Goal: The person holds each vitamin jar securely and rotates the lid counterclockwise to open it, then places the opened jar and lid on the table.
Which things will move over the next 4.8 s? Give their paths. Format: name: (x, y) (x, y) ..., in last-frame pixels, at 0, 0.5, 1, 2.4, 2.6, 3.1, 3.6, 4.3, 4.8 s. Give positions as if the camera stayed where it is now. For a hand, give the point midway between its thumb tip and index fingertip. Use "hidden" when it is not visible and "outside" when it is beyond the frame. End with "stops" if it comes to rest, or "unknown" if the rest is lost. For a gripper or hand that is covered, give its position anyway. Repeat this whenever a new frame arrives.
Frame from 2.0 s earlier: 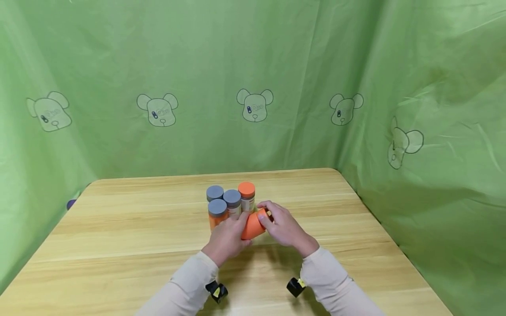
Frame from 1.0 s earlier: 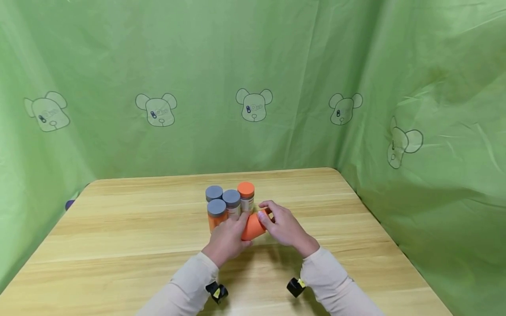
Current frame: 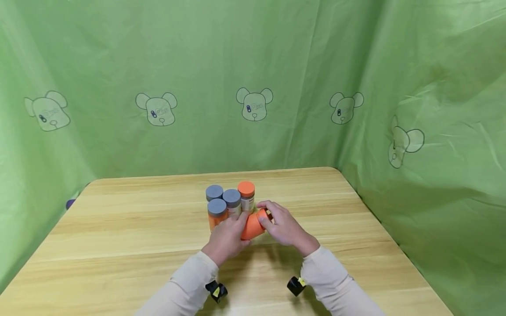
plain orange jar: (252, 227) (253, 227) (253, 227) (252, 226) (252, 226) (249, 223) (231, 223) (196, 222) (194, 218)
orange lid with white liner: (264, 216) (265, 216) (264, 216) (264, 214) (265, 214) (268, 213) (276, 215) (285, 215) (288, 218)
left hand: (264, 227) (265, 226) (264, 224) (264, 225) (264, 225) (259, 225) (244, 226) (211, 223) (207, 221)
right hand: (270, 211) (270, 210) (269, 209) (270, 209) (271, 209) (274, 207) (281, 212) (295, 218) (299, 221)

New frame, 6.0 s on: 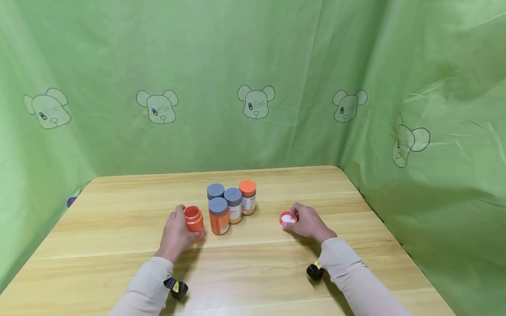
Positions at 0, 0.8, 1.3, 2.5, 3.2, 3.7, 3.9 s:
white-labeled vitamin jar with orange lid: (248, 197) (248, 197) (250, 198) (260, 213) (249, 227) stops
left hand: (207, 219) (214, 211) (216, 212) (238, 213) (259, 226) (260, 232) (260, 234)
right hand: (299, 219) (261, 190) (263, 195) (269, 201) (260, 214) stops

